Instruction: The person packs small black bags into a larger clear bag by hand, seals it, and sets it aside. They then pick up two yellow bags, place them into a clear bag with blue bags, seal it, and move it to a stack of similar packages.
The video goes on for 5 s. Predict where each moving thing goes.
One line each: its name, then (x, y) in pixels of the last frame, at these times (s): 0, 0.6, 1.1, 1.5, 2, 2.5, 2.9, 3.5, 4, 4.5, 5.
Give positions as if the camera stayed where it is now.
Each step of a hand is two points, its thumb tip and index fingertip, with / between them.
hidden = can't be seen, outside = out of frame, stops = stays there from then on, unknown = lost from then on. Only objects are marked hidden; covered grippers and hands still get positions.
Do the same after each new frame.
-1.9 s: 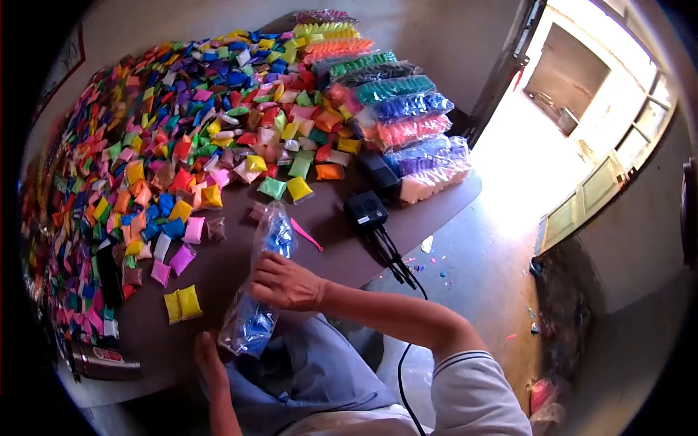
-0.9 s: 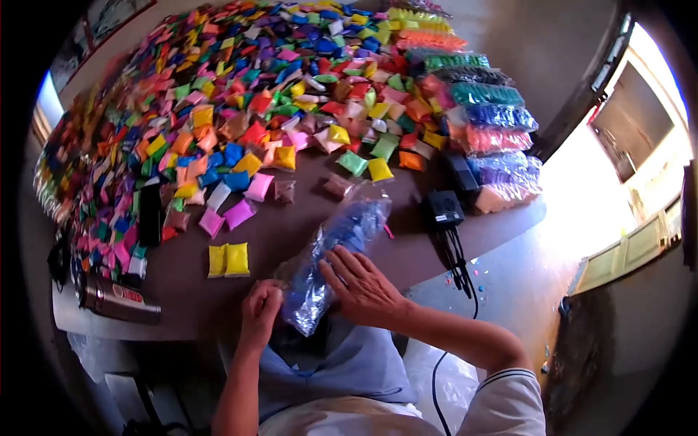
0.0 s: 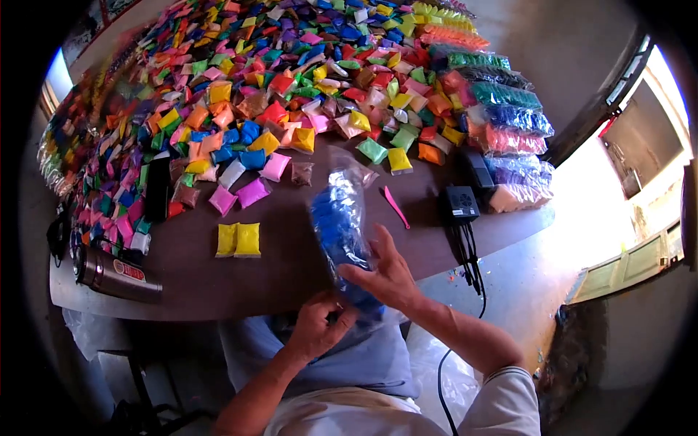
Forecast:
left hand: (355, 311)/(346, 311) (303, 263)/(300, 262) (317, 246)/(308, 248) (321, 257)/(312, 259) (330, 282)/(322, 281) (308, 267)/(301, 268) (317, 248)/(308, 249) (316, 239)/(305, 247) (324, 245)/(307, 253) (326, 249)/(309, 254) (320, 251)/(310, 253)
right hand: (348, 266)/(379, 226) (343, 213)/(335, 212) (387, 279)/(395, 255) (379, 271)/(371, 235) (343, 271)/(325, 228) (315, 276)/(298, 246) (362, 273)/(370, 228) (368, 239)/(381, 232) (350, 244)/(364, 232) (335, 189)/(333, 167) (340, 181)/(345, 180)

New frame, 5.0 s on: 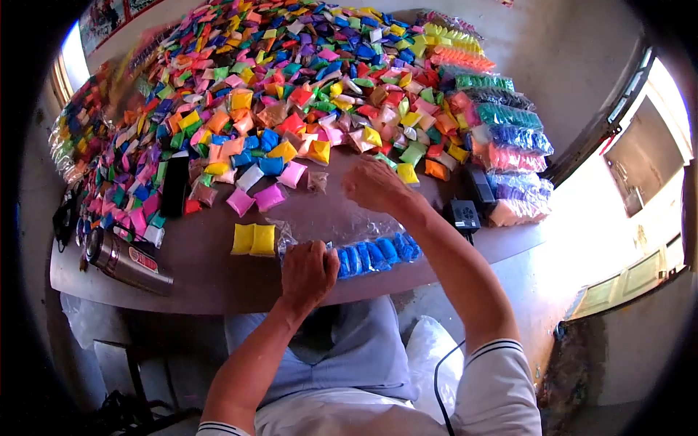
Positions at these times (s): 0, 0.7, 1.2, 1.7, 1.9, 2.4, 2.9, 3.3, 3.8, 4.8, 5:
clear bag of bright blue packets: (351, 256) (354, 256) (363, 259) (378, 255) (375, 253) (373, 253) (373, 251) (372, 251) (374, 251) (385, 245) (388, 244)
clear bag of peach packets: (520, 213) (520, 213) (520, 213) (520, 213) (520, 213) (520, 213) (524, 209) (526, 196) (524, 174) stops
left hand: (332, 252)/(323, 254) (318, 278)/(315, 273) (302, 278)/(297, 278) (348, 269)/(341, 270) (354, 270)/(342, 272) (353, 272)/(336, 272) (357, 271)/(338, 269) stops
right hand: (354, 190)/(358, 190) (370, 272)/(364, 260) (366, 277)/(362, 265) (412, 253)/(424, 231) (393, 245)/(406, 215) (531, 217)/(534, 211) (528, 203)/(526, 210) (535, 187)/(532, 200) (527, 164)/(540, 184) (528, 161)/(541, 180) (533, 166)/(539, 176)

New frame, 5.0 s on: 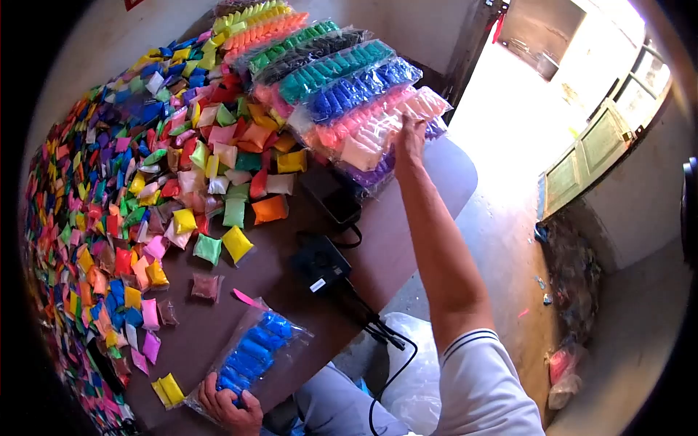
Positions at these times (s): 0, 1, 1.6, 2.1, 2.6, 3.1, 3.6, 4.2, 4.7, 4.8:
clear bag of bright blue packets: (251, 355) (251, 356) (252, 356) (252, 354) (248, 359) (250, 358) (248, 360) (248, 361) (236, 374) (236, 375)
clear bag of peach packets: (394, 129) (381, 119) (385, 123) (382, 126) stops
clear bag of dark blue packets: (363, 89) (363, 89) (363, 89) (363, 89) (363, 89) (332, 67) (336, 74) stops
right hand: (403, 114)/(422, 116) (376, 112)/(408, 117) (412, 91)/(443, 96) (350, 116)/(397, 100) (345, 100)/(384, 81) (317, 83)/(338, 79) (340, 76)/(358, 80) (256, 352)/(218, 317) (270, 380)/(213, 349) (268, 379)/(216, 352)

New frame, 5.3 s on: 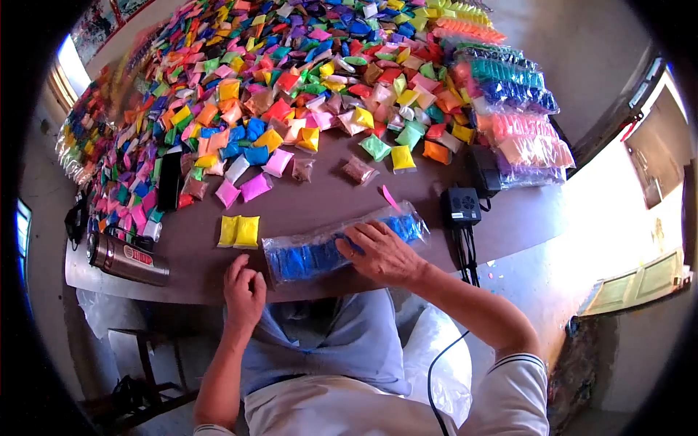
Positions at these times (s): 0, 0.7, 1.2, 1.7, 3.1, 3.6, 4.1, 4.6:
clear bag of bright blue packets: (344, 244) (381, 161) (459, 153) (547, 151) (534, 132) (531, 128) stops
right hand: (357, 259)/(341, 241) (400, 167)/(388, 165) (489, 146)/(467, 143) (557, 146)/(557, 154) (539, 137)/(555, 132) (535, 120)/(552, 113) (553, 133)/(554, 129) (513, 321)/(501, 329)

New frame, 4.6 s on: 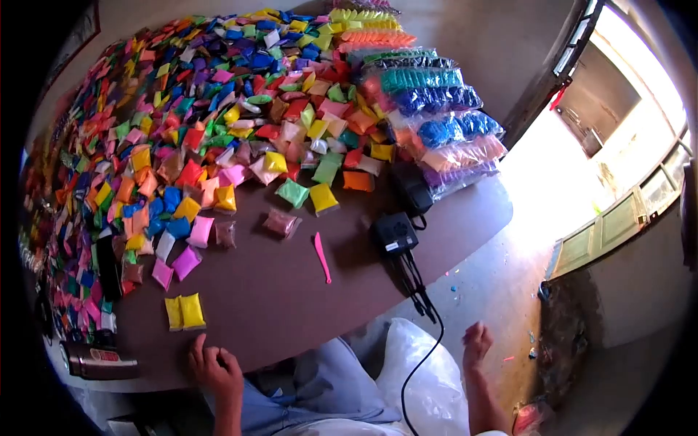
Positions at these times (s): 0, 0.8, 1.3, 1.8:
left hand: (220, 350)/(219, 356) (218, 369)/(214, 370) (174, 364)/(173, 362) (190, 357)/(179, 350)
right hand: (480, 322)/(470, 332) (239, 373)/(242, 371) (169, 332)/(168, 323) (127, 278)/(131, 274)

